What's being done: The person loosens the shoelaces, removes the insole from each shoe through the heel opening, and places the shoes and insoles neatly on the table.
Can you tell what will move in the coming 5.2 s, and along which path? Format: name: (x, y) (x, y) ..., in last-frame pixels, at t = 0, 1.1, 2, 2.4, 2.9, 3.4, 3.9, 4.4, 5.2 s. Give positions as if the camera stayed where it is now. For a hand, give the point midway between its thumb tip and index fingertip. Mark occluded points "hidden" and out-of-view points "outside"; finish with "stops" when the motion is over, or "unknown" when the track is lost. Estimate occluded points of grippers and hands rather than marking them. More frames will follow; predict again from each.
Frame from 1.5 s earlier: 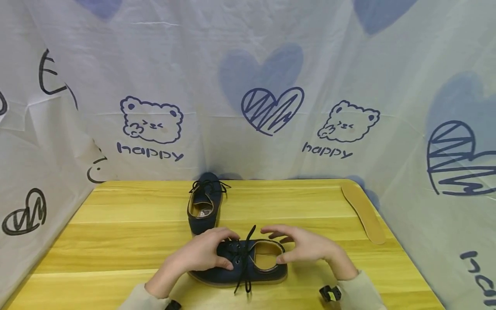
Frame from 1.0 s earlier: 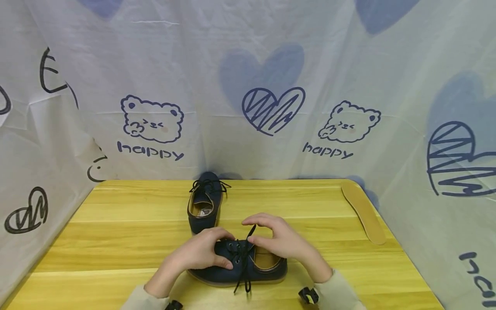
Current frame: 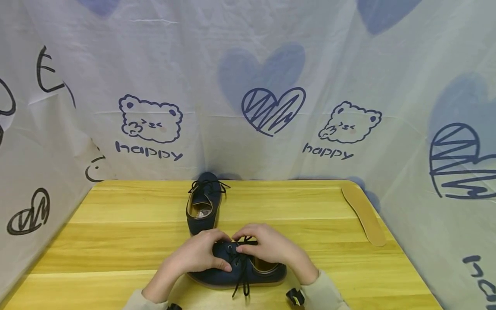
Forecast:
black shoelace: (244, 257) (245, 256) (244, 255) (243, 254) (244, 250) (246, 244) (247, 241) (248, 240) (252, 246)
right hand: (233, 239) (237, 235) (238, 232) (239, 228) (243, 219) (258, 205) (265, 199) (272, 194) (288, 186)

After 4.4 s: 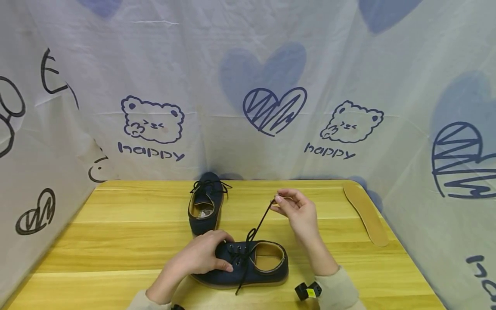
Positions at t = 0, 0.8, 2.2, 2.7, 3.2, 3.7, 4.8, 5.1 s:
black shoelace: (250, 239) (254, 245) (251, 246) (251, 247) (250, 246) (251, 250) (262, 258) (262, 258)
right hand: (274, 193) (290, 186) (273, 205) (266, 203) (252, 222) (256, 233) (293, 254) (287, 244)

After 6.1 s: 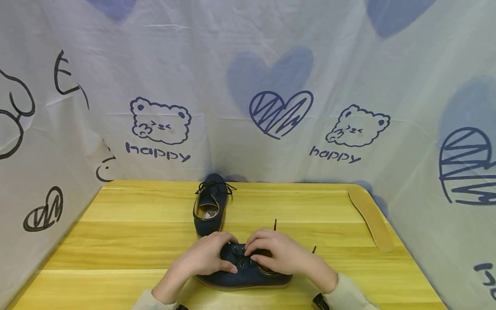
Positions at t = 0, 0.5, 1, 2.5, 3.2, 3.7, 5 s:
right hand: (247, 251) (247, 252) (247, 248) (246, 250) (248, 237) (248, 236) (248, 243)

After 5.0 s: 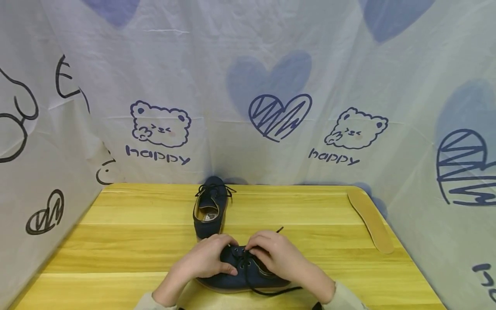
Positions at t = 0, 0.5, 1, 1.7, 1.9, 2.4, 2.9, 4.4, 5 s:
right hand: (247, 245) (256, 231) (256, 232) (245, 247) (246, 249) (249, 243) (259, 229) (249, 244) (252, 246)

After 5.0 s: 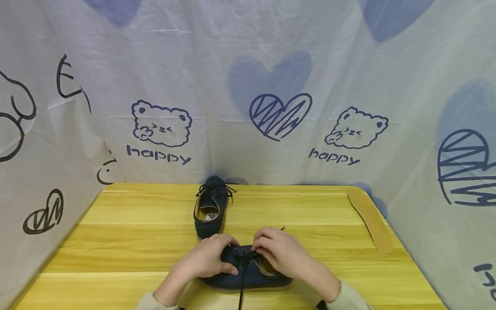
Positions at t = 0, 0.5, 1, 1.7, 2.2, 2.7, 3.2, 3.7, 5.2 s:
black shoelace: (246, 257) (249, 254) (257, 246) (257, 248) (249, 254) (251, 253) (259, 245) (264, 241) (260, 244)
right hand: (252, 245) (256, 236) (268, 224) (261, 232) (254, 247) (256, 245) (266, 236) (278, 222) (266, 234)

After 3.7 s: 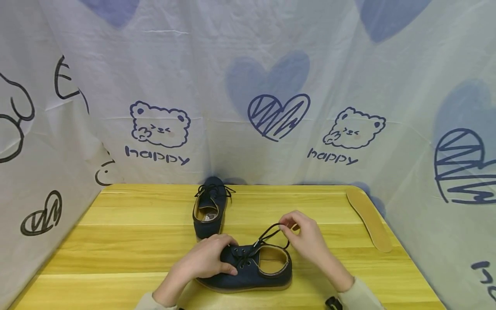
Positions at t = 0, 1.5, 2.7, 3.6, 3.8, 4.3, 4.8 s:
navy lace-up shoe: (243, 269) (244, 269) (237, 272) (186, 266) (179, 260) (175, 255) (176, 255)
black shoelace: (263, 241) (259, 244) (248, 251) (194, 250) (183, 245) (176, 237) (176, 237)
left hand: (237, 255) (237, 255) (219, 247) (185, 267) (177, 257) (168, 248) (158, 252)
right hand: (276, 222) (265, 234) (255, 248) (205, 251) (196, 247) (189, 242) (199, 238)

